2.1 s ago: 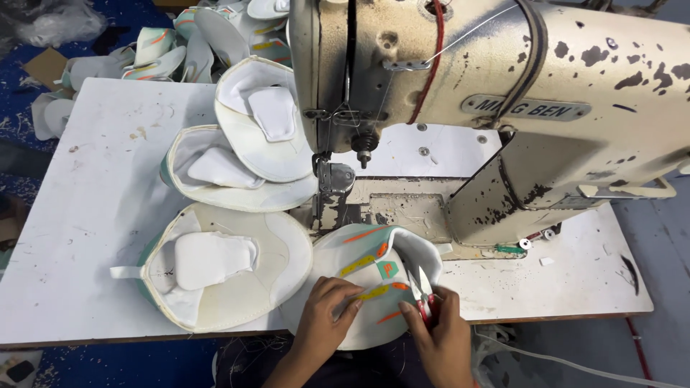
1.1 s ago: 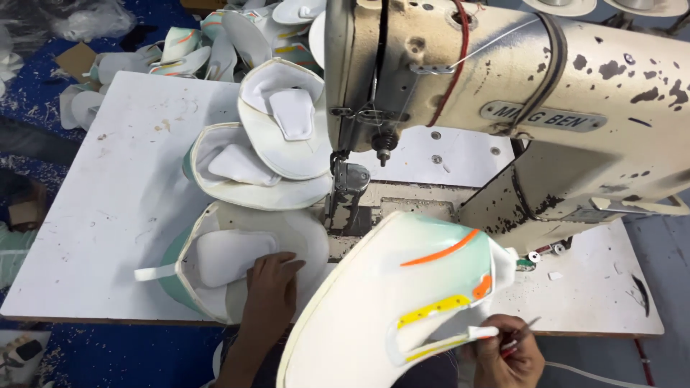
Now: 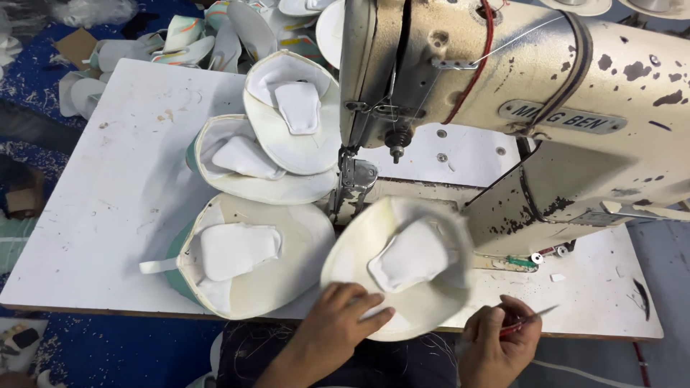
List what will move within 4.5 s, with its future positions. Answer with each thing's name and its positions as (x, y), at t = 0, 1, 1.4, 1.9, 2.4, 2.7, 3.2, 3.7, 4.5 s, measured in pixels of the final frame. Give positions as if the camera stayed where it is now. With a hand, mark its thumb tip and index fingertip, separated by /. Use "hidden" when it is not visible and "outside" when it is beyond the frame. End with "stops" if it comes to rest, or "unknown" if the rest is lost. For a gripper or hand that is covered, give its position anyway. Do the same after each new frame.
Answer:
white and mint green shoe upper: (397, 267) (397, 285) stops
red-handled thread snips: (522, 322) (393, 315) (402, 311) (396, 312) (394, 309) (395, 313) (399, 320) (397, 309) (391, 309)
left hand: (362, 329)/(385, 313) (365, 296)/(367, 295) (381, 309)/(374, 299) (377, 305)/(374, 304) (378, 305)/(372, 304) (375, 307)/(370, 304) (377, 286)/(373, 285) (383, 277)/(379, 281) (382, 282)/(379, 284)
right hand: (491, 306)/(502, 300) (393, 327)/(409, 312) (397, 320)/(415, 313) (391, 321)/(410, 312) (393, 317)/(407, 312) (392, 319)/(407, 313) (394, 327)/(409, 320) (393, 317)/(408, 311) (391, 316)/(404, 312)

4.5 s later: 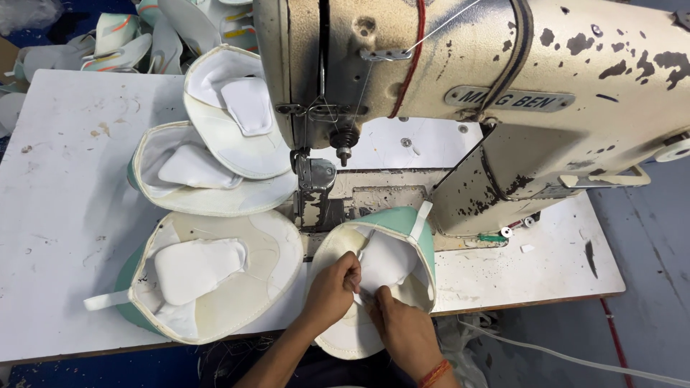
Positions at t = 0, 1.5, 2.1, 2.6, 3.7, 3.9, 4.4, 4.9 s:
white and mint green shoe upper: (373, 278) (379, 278) (378, 286) (383, 269) (388, 267) (387, 263) (380, 269) (384, 278)
red-handled thread snips: (370, 301) (439, 296) (448, 294) (390, 298) (348, 266) (348, 264) (341, 261) (335, 263)
left hand: (359, 275)/(355, 277) (348, 251)/(352, 239) (334, 318)/(345, 314) (324, 283)/(329, 269) (320, 255)/(321, 250) (322, 257)/(320, 248) (321, 260)/(318, 252) (322, 264)/(318, 253)
right hand: (371, 308)/(383, 302) (418, 296)/(432, 285) (433, 289)/(441, 287) (384, 306)/(395, 292) (343, 277)/(355, 265) (344, 275)/(354, 258) (344, 276)/(349, 260) (337, 276)/(343, 266)

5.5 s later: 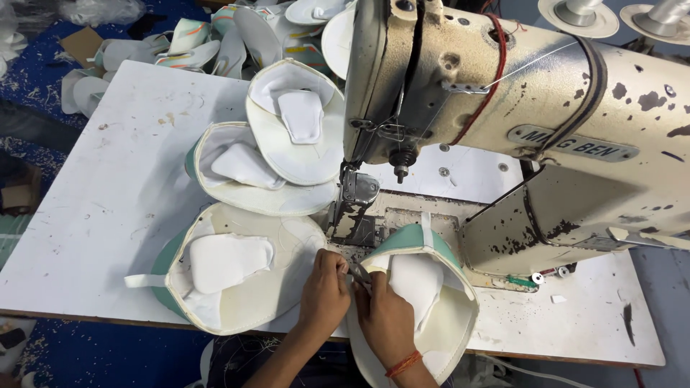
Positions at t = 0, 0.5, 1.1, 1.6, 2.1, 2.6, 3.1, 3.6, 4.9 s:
white and mint green shoe upper: (413, 302) (415, 304) (415, 303) (417, 304) (417, 303) (404, 306) (365, 307) (358, 307) (347, 311)
red-handled thread snips: (362, 279) (376, 286) (369, 283) (365, 287) (376, 281) (487, 319) (439, 324) (429, 326) (426, 308)
left hand: (342, 270)/(338, 264) (363, 266)/(364, 260) (349, 274)/(355, 269) (349, 278)/(352, 270) (342, 281)/(346, 269) (357, 269)/(356, 249) (417, 311)/(425, 288) (404, 309)/(413, 310) (378, 346)/(370, 325)
right hand: (357, 287)/(373, 286) (366, 294)/(381, 289) (365, 294)/(378, 287) (361, 291)/(372, 290) (373, 287)/(383, 291) (473, 308)/(469, 309) (426, 324)/(424, 319) (410, 327)/(418, 322) (395, 316)/(407, 295)

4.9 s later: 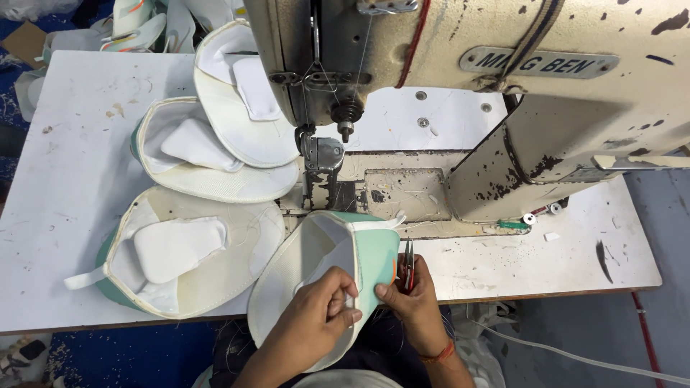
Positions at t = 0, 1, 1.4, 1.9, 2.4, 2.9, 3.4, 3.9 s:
white and mint green shoe upper: (326, 286) (339, 272) (343, 270) (338, 273) (339, 272) (340, 272) (342, 289) (308, 333)
red-handled thread snips: (409, 271) (421, 268) (422, 269) (421, 295) (397, 308) (419, 298) (447, 270) (414, 306)
left hand: (360, 316)/(349, 296) (350, 304)/(343, 304) (334, 282)/(315, 246) (380, 279)/(372, 282) (379, 287)/(376, 288) (352, 279)/(354, 276) (227, 254)/(222, 245) (345, 268)/(341, 232)
right hand: (376, 283)/(389, 260) (398, 274)/(409, 263) (399, 275)/(409, 262) (407, 299)/(420, 285) (388, 318)/(403, 299) (398, 306)/(415, 289) (416, 288)/(425, 258) (395, 327)/(390, 302)

